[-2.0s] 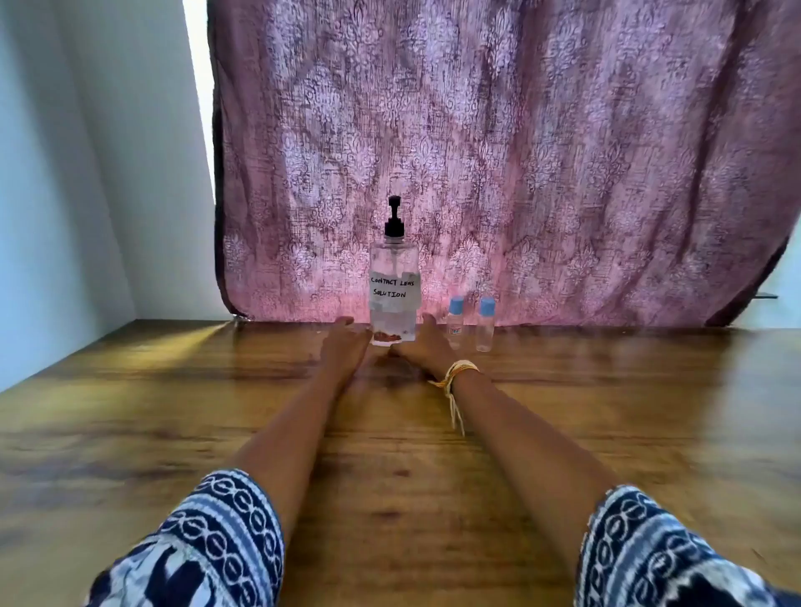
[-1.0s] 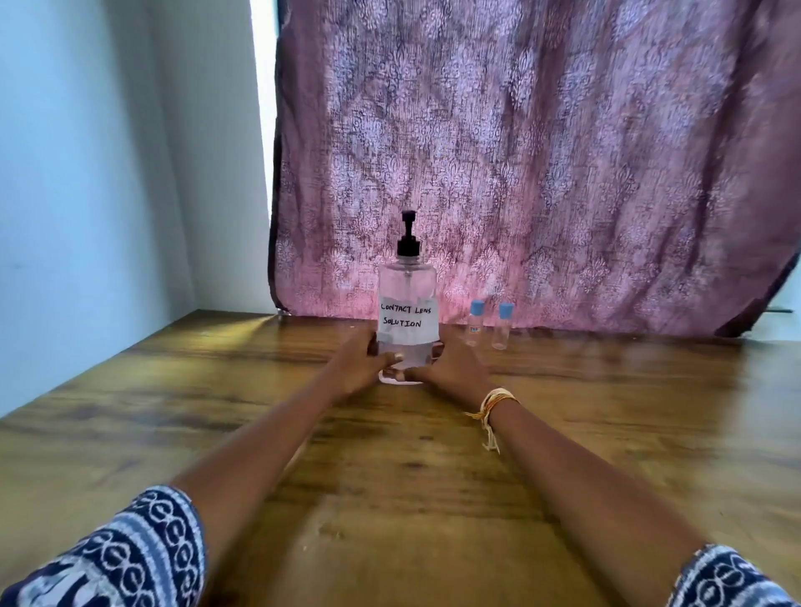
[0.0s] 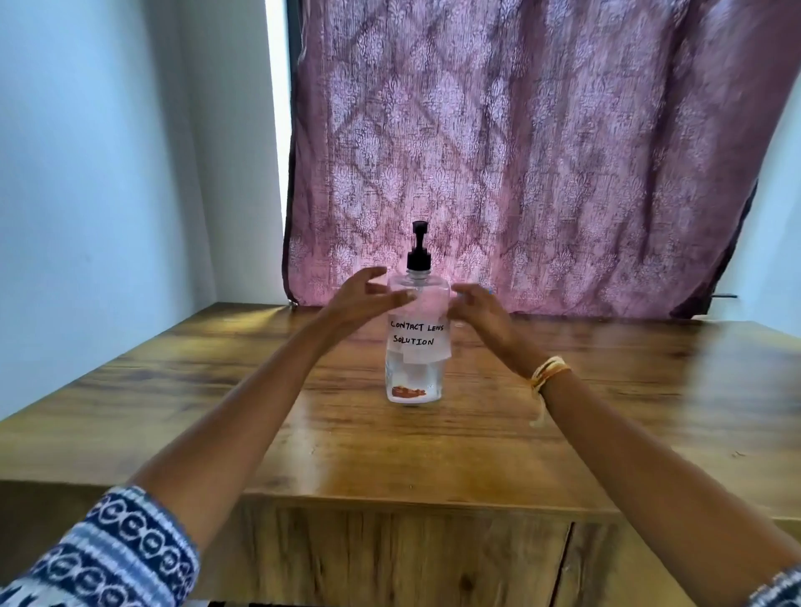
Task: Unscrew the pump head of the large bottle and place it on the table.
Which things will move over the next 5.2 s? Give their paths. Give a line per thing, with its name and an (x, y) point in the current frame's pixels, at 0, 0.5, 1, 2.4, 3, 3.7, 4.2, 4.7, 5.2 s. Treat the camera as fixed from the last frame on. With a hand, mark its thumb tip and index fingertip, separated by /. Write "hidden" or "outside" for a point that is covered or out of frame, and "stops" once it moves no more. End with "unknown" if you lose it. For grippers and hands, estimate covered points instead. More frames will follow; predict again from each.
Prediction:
left hand: (412, 296)/(387, 272) (436, 290)/(430, 284) (442, 288)/(429, 284) (440, 290)/(425, 287) (438, 289)/(422, 285) (429, 287)/(417, 285) stops
right hand: (439, 310)/(449, 292) (401, 267)/(413, 256) (419, 270)/(415, 256) (416, 262)/(414, 235) (413, 263)/(420, 235) (414, 264)/(423, 237) (419, 264)/(428, 237) (420, 265)/(424, 237) (419, 262)/(416, 244)

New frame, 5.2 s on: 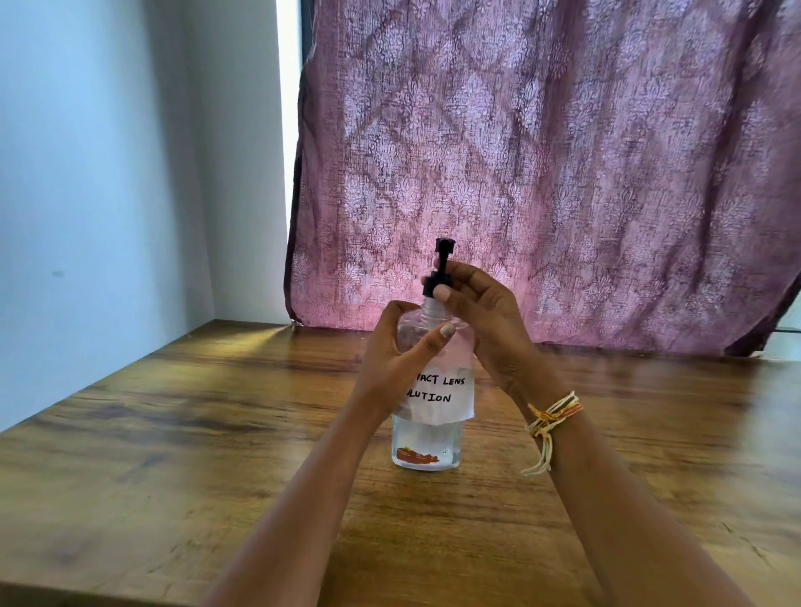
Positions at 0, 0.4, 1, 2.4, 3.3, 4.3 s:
large clear labelled bottle: (432, 390) (429, 389) (430, 388) (428, 391) (417, 413) (417, 413)
black pump head with tube: (438, 284) (437, 285) (439, 279) (512, 250) (382, 339) (283, 459)
left hand: (449, 330)/(431, 319) (451, 330)/(429, 321) (452, 330)/(427, 322) (451, 336)/(428, 317) (335, 302)/(346, 301) (308, 427)/(293, 433)
right hand: (439, 295)/(435, 271) (440, 294)/(427, 280) (438, 290)/(431, 274) (505, 239)/(507, 245) (366, 366)/(393, 334) (302, 488)/(289, 477)

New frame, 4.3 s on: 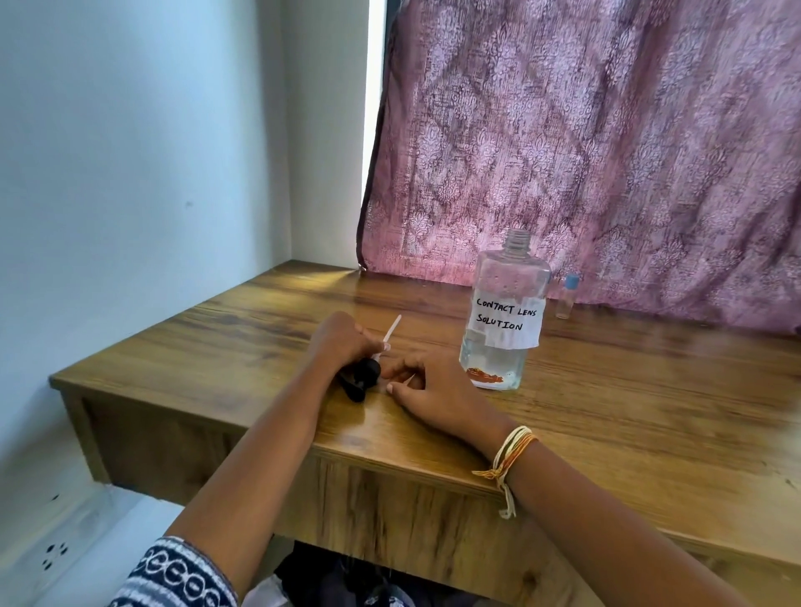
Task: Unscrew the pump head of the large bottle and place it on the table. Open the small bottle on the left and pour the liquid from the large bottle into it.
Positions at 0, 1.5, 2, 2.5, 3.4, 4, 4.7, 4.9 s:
large clear labelled bottle: (504, 317) (497, 314) (455, 302) stops
black pump head with tube: (364, 370) (345, 368) stops
small clear bottle: (540, 296) (540, 296) (540, 296) (540, 296) (540, 296) (546, 310) (567, 367) (566, 370)
small blue cap: (545, 276) (545, 276) (545, 276) (545, 276) (545, 276) (552, 288) (576, 337) (577, 342)
small clear bottle with blue cap: (567, 295) (567, 295) (567, 295) (567, 295) (567, 295) (576, 306) (623, 367) (622, 368)
left hand: (388, 346)/(375, 350) (472, 363)/(460, 323) (437, 347)/(418, 307) (561, 330)/(563, 315) (545, 303)/(525, 287) (553, 325)/(541, 315) (578, 392)/(568, 363) (576, 393)/(569, 364)
right hand: (390, 385)/(379, 376) (488, 372)/(510, 327) (454, 365)/(475, 331) (529, 353)/(529, 340) (553, 307)/(573, 298) (560, 322)/(585, 317) (587, 381)/(611, 380) (585, 384)/(609, 386)

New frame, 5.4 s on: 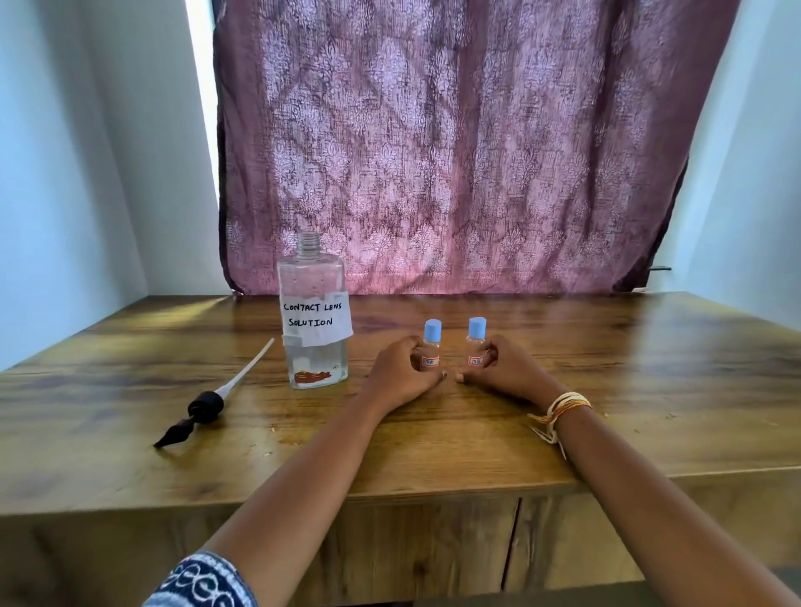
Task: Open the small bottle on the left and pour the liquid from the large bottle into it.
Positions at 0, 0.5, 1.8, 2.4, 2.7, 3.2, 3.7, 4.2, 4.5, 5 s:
small clear bottle: (429, 358) (427, 360) (417, 374) (417, 373) (416, 374) (416, 374) (416, 374) (414, 374) (412, 375) (407, 367)
small blue cap: (432, 330) (428, 330) (418, 339) (418, 339) (417, 338) (418, 338) (418, 339) (416, 338) (419, 330) (448, 367)
left hand: (446, 372)/(426, 341) (432, 357)/(427, 345) (427, 360)/(427, 357) (429, 363)/(426, 355) (428, 364)/(426, 357) (428, 364)/(425, 357) (428, 363)/(425, 357) (427, 362)/(423, 357) (427, 366)/(421, 360) (422, 358)/(413, 351)
right hand: (459, 379)/(476, 353) (489, 324)/(494, 300) (407, 347)/(410, 329) (415, 344)/(415, 319) (412, 343)/(416, 316) (410, 344)/(421, 312) (417, 340)/(413, 319) (414, 342)/(408, 319) (420, 339)/(419, 314) (443, 374)/(433, 361)

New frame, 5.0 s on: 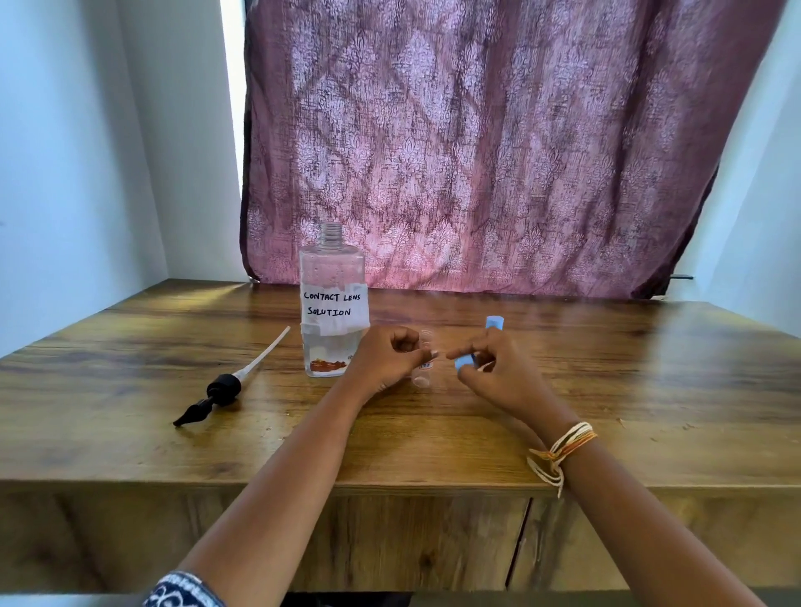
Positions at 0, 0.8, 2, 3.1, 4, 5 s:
large clear labelled bottle: (333, 304) (333, 304) (346, 307) (400, 305) (407, 303) (409, 299)
small clear bottle: (423, 362) (421, 363) (323, 374) (346, 352) stops
small blue cap: (464, 364) (454, 383) hidden (454, 383) stops
left hand: (438, 354)/(429, 346) (436, 358)/(426, 348) (333, 357)/(330, 357) (352, 341)/(358, 330) stops
right hand: (459, 370)/(449, 357) (459, 375)/(455, 350) (328, 302)/(348, 279) (394, 331)/(386, 281) (389, 316)/(379, 284) (395, 310)/(381, 278)

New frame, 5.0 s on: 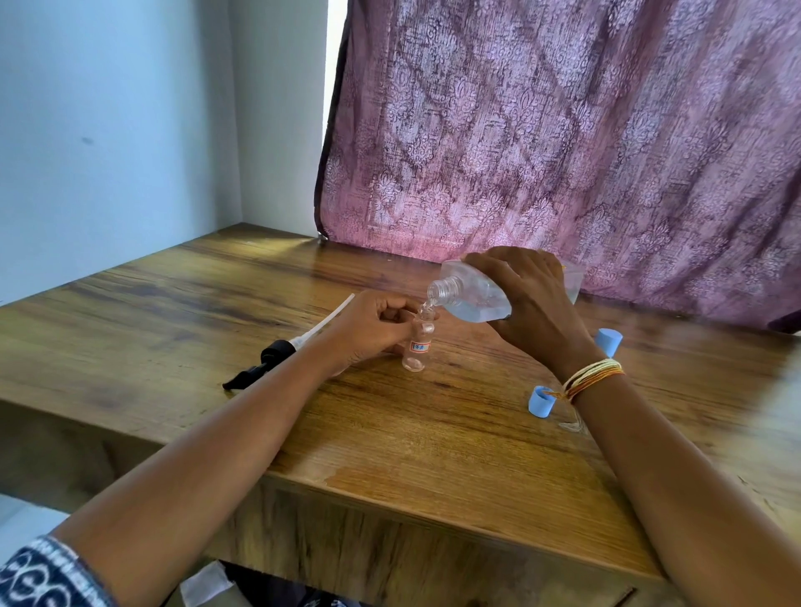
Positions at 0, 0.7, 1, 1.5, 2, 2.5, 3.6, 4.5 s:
right hand: (479, 298)/(471, 259) (480, 297)/(472, 256) (482, 296)/(473, 256) (482, 296)/(474, 255) (481, 299)/(473, 255) (471, 312)/(470, 258) (487, 279)/(519, 247) (473, 329)/(487, 290)

